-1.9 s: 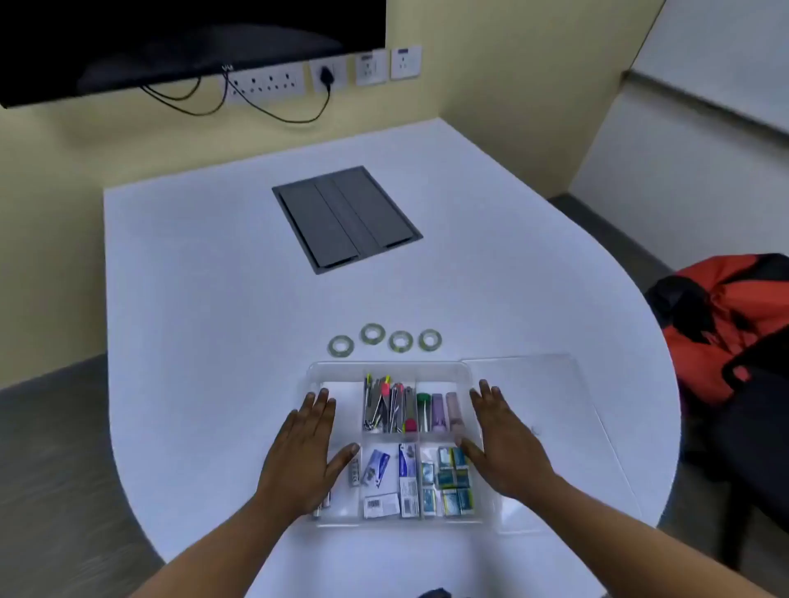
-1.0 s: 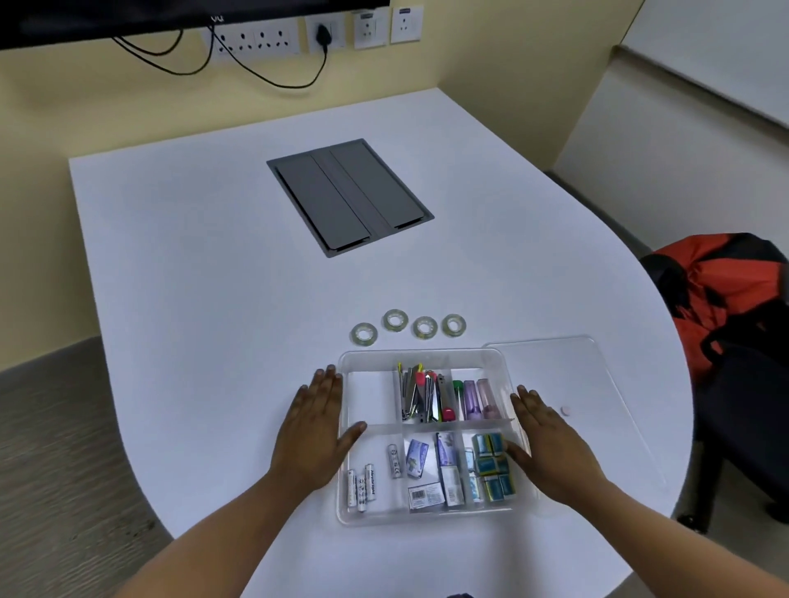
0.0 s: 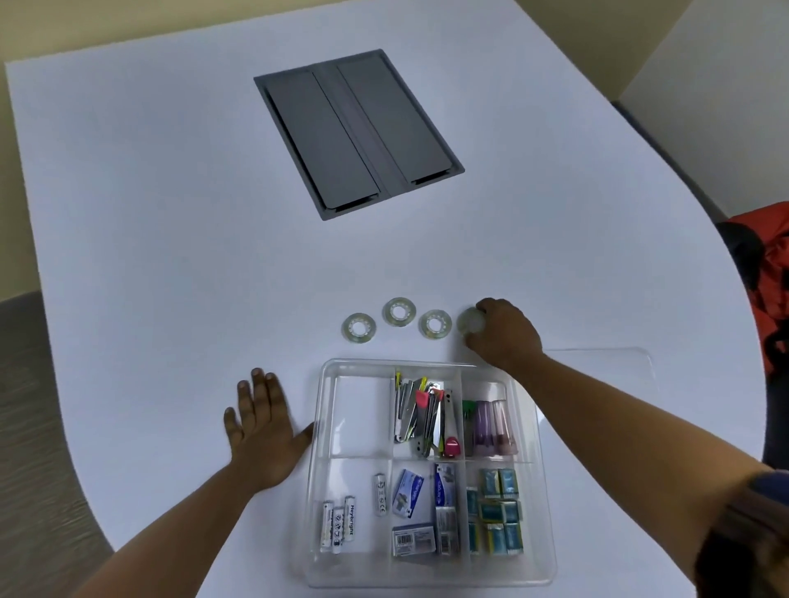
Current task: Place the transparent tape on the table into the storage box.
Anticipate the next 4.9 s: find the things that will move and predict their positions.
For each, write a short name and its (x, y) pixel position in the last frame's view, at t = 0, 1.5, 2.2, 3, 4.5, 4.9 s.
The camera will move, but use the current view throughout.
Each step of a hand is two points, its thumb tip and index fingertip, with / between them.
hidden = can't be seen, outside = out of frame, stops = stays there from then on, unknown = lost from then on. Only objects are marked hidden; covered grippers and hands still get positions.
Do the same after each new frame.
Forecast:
transparent tape roll: (471, 322) (373, 435) stops
transparent tape roll: (435, 324) (435, 324) (435, 320) (355, 423) (349, 436) (349, 436)
left hand: (316, 420)/(266, 376) (316, 420)/(265, 376) (316, 421)/(268, 375) (320, 420)/(268, 374) (387, 341)/(359, 303) (377, 329)/(367, 299)
right hand: (466, 337)/(479, 309) (383, 396)/(371, 379) (428, 333)/(437, 306) (356, 438)/(359, 418) (426, 401)/(438, 353) (426, 400)/(438, 352)

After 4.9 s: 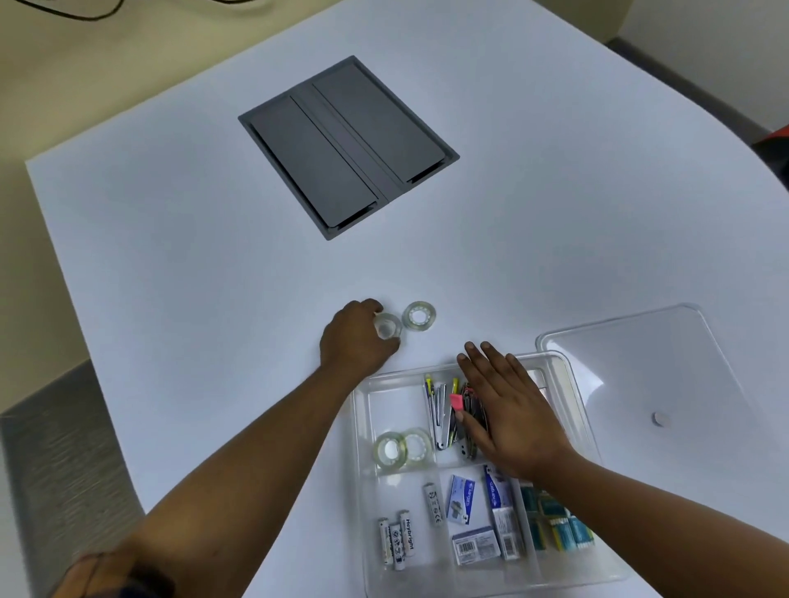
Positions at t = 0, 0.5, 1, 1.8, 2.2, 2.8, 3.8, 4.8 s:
transparent tape roll: (386, 327) (398, 409) (389, 425) (393, 425) (393, 425) (393, 425) (393, 425) hidden
transparent tape roll: (419, 316) (419, 316) (419, 316) (427, 316) (418, 324) (397, 402) (398, 398) (386, 408)
left hand: (398, 339)/(383, 311) (401, 432)/(401, 418) (394, 445)/(390, 436) (423, 330)/(432, 299) (428, 344)/(419, 317) (399, 414)/(388, 391) (349, 455)/(313, 419) (353, 459)/(316, 418)
right hand: (460, 404)/(463, 352) (460, 404)/(463, 353) (461, 403)/(463, 353) (464, 401)/(466, 351) (462, 402)/(464, 352) (460, 403)/(463, 354) (404, 414)/(399, 403) (409, 422)/(392, 416)

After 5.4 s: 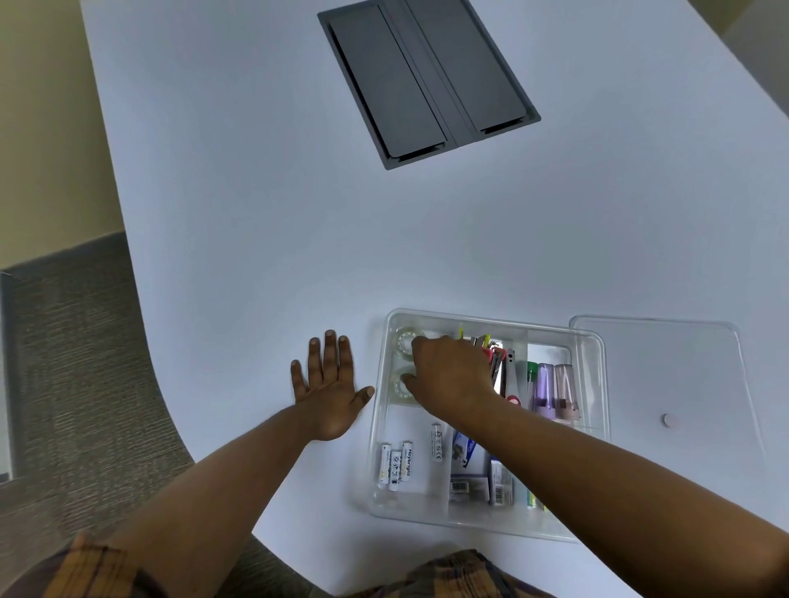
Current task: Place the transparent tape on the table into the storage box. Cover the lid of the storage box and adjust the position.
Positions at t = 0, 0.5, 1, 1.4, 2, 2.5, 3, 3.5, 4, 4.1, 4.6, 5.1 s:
transparent tape roll: (407, 386) (430, 381) (416, 374) stops
clear plastic lid: (668, 420) (668, 420) (668, 420) (668, 420) (668, 420) (664, 421) (737, 348) (677, 271) (529, 375) (509, 354) (494, 394) (487, 400)
left hand: (368, 386)/(341, 338) (369, 385)/(341, 339) (368, 385)/(340, 339) (369, 383)/(337, 338) (391, 383)/(367, 339) (555, 455)/(535, 393) (624, 443)/(599, 377) (516, 316)/(480, 231) (383, 378)/(407, 378) (373, 392)/(395, 386) (432, 458)/(380, 368) (410, 498)/(389, 364)
right hand: (406, 368)/(420, 355) (446, 361)/(445, 357) (437, 366)/(426, 351) (463, 387)/(450, 374) (619, 504)/(655, 463) (591, 534)/(621, 457) outside outside (771, 358)/outside (668, 392)/(683, 361) (606, 475)/(637, 432) (571, 529)/(607, 409)

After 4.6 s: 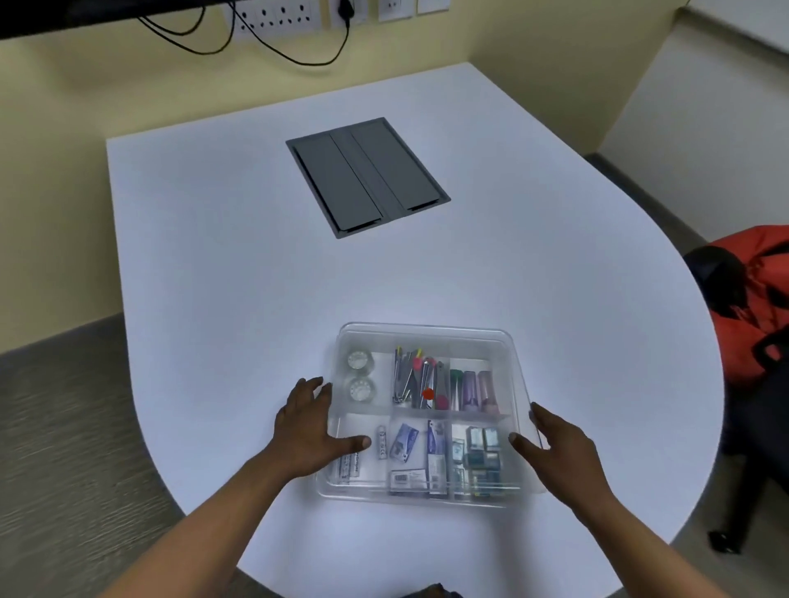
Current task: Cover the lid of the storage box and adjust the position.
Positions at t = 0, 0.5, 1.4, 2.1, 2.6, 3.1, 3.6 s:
clear plastic lid: (428, 397) (421, 401) (420, 387) (419, 376) stops
clear compartment storage box: (423, 415) (423, 415) (420, 396) (421, 383) stops
left hand: (369, 436)/(330, 377) (354, 475)/(335, 369) (336, 461)/(336, 363) (339, 391)/(345, 307) (341, 393)/(342, 309) (341, 387)/(346, 315) (355, 445)/(351, 371)
right hand: (508, 437)/(531, 405) (486, 486)/(505, 388) (497, 476)/(490, 372) (491, 391)/(487, 302) (490, 390)/(486, 303) (479, 398)/(484, 321) (497, 447)/(500, 375)

